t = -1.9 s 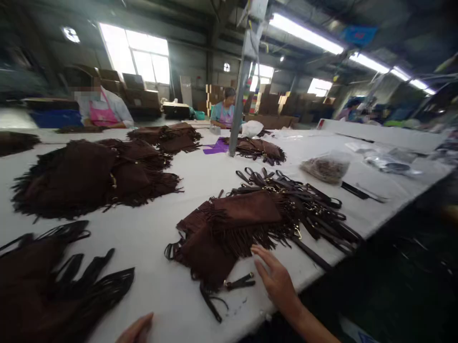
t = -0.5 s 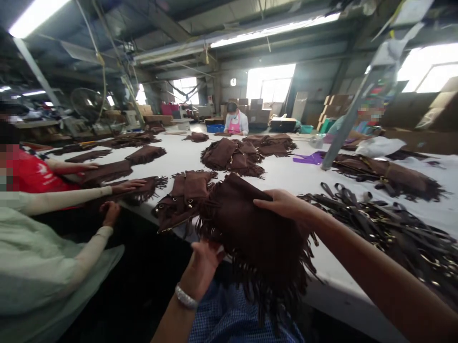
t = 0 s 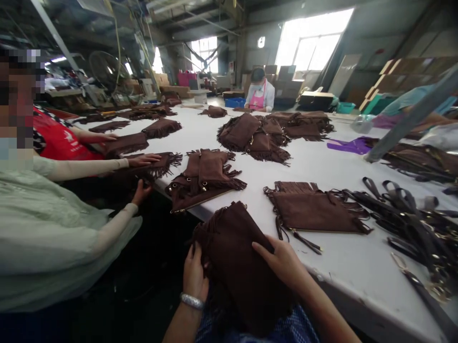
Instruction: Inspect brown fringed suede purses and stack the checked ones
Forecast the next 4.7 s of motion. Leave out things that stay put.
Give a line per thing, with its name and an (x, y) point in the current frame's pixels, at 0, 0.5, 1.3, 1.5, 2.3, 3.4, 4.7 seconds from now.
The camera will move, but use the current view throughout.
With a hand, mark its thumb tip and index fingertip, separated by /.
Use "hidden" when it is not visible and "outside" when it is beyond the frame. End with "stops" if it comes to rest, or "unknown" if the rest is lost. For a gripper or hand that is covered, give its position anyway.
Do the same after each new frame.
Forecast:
brown fringed suede purse: (242, 262) (257, 261) (255, 276) (254, 278) (261, 236) (252, 219) (248, 196)
left hand: (203, 239)/(204, 238) (162, 241)/(163, 248) (202, 231)/(203, 234) (184, 224)/(183, 237) (207, 227)/(209, 229) (204, 244)/(201, 255) (239, 228)/(235, 218)
right hand: (255, 242)/(251, 240) (269, 242)/(265, 241) (267, 256)/(260, 251) (275, 259)/(265, 252) (275, 214)/(270, 213) (262, 193)/(260, 194) (270, 176)/(267, 175)

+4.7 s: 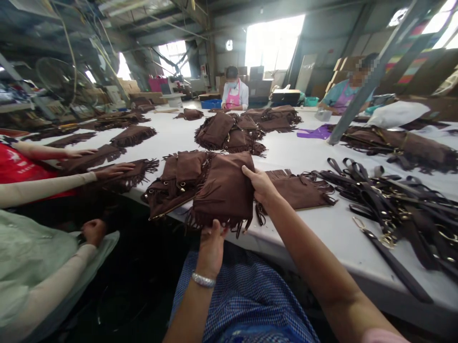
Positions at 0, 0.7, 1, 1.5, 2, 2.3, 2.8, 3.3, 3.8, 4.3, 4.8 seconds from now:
brown fringed suede purse: (224, 189) (230, 188) (235, 191) (239, 194) (246, 204) (251, 198) (253, 197) (253, 199) (255, 199) (253, 207) (264, 220)
left hand: (216, 220)/(214, 212) (231, 219)/(222, 208) (226, 226)/(228, 235) (238, 247)/(234, 233) (238, 228)/(237, 225) (236, 215)/(232, 211) (227, 213)/(227, 208) (240, 224)/(236, 212) (237, 219)/(235, 215) (280, 207)/(290, 203) (288, 195)/(291, 193)
right hand: (242, 167)/(240, 166) (247, 169)/(246, 168) (250, 173)/(249, 171) (251, 182)/(253, 175) unknown

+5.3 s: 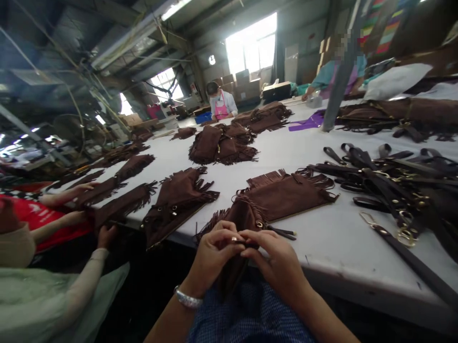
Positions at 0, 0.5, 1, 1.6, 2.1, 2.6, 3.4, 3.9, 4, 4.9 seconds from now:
brown fringed suede purse: (233, 246) (212, 299) (207, 297) (206, 298) (208, 298) (210, 300) (208, 301) (209, 302) (209, 302) (213, 302)
left hand: (244, 245)/(243, 244) (221, 274)/(217, 257) (215, 272)/(217, 267) (210, 271)/(211, 273) (216, 262)/(219, 254) (211, 274)/(222, 261) (215, 278)/(219, 269) (213, 270)/(216, 270) (212, 270)/(216, 266) (212, 273)/(216, 270)
right hand: (244, 251)/(240, 235) (232, 259)/(237, 279) (223, 258)/(227, 271) (220, 265)/(225, 274) (228, 255)/(230, 275) (226, 257)/(229, 277) (222, 265)/(224, 290) (224, 262)/(224, 286) (224, 261)/(225, 283) (224, 267)/(233, 291)

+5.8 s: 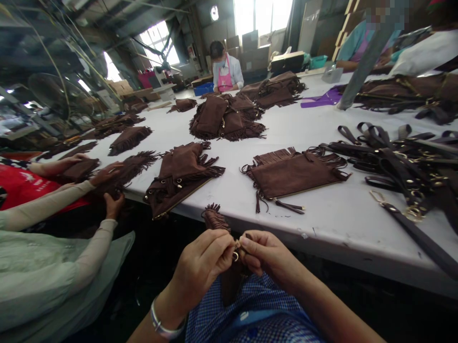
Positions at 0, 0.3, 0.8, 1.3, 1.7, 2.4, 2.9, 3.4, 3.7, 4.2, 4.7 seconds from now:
brown fringed suede purse: (229, 267) (226, 261) (228, 264) (237, 254) (243, 244) (252, 247) (227, 232) (246, 234) (243, 234) (262, 247) (225, 212)
left hand: (229, 250)/(235, 246) (231, 248)/(235, 249) (237, 252)/(237, 254) (231, 235)/(229, 240) (219, 196)/(219, 198) (247, 236)/(245, 209) (213, 200)/(213, 195) (238, 217)/(237, 192) (235, 210)/(234, 205) (262, 212)/(265, 199) (196, 162)/(200, 162)
right hand: (242, 237)/(250, 257) (244, 241)/(245, 257) (242, 263)/(244, 275) (248, 235)/(246, 245) (264, 225)/(261, 239) (272, 214)/(266, 223) (247, 234)/(250, 188) (267, 224)/(266, 219) (292, 203)/(290, 195) (276, 207)/(269, 202) (296, 191)/(288, 190)

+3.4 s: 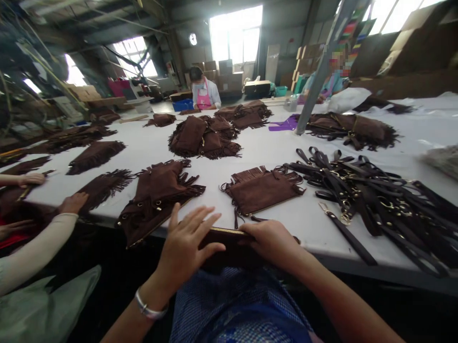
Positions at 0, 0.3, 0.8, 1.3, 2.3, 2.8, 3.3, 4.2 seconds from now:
brown fringed suede purse: (225, 252) (223, 254) (239, 264) (206, 234) (188, 232) (173, 231) (192, 231) (195, 222)
left hand: (218, 238)/(217, 215) (215, 230)/(214, 225) (239, 231)/(241, 218) (178, 190)/(182, 187) unknown
right hand: (244, 241)/(242, 236) (261, 221)/(260, 213) (249, 225)/(244, 220) (265, 209)/(259, 208) (251, 207)/(242, 207) (246, 216)/(244, 225) (226, 205)/(217, 196) (219, 231)/(216, 235)

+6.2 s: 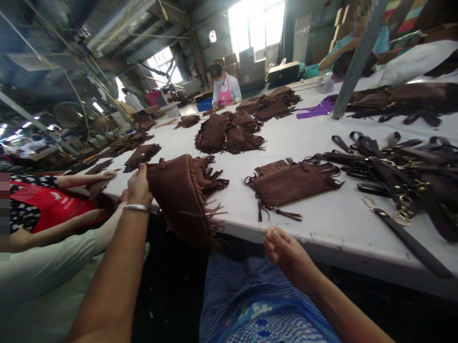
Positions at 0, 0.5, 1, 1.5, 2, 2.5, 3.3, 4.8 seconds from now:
brown fringed suede purse: hidden (190, 205) (228, 213) (258, 218) (259, 222) (256, 223) (256, 223) (259, 226)
dark wrist strap with gold clasp: (408, 242) (408, 242) (408, 242) (392, 223) (320, 194) (300, 221) (277, 234) (275, 233)
right hand: (270, 235)/(266, 237) (236, 249)/(236, 254) (345, 227)/(340, 221) (376, 210)/(371, 198) (333, 177)/(337, 172) (292, 200)/(284, 198) (268, 228)/(263, 219) (267, 223)/(264, 214)

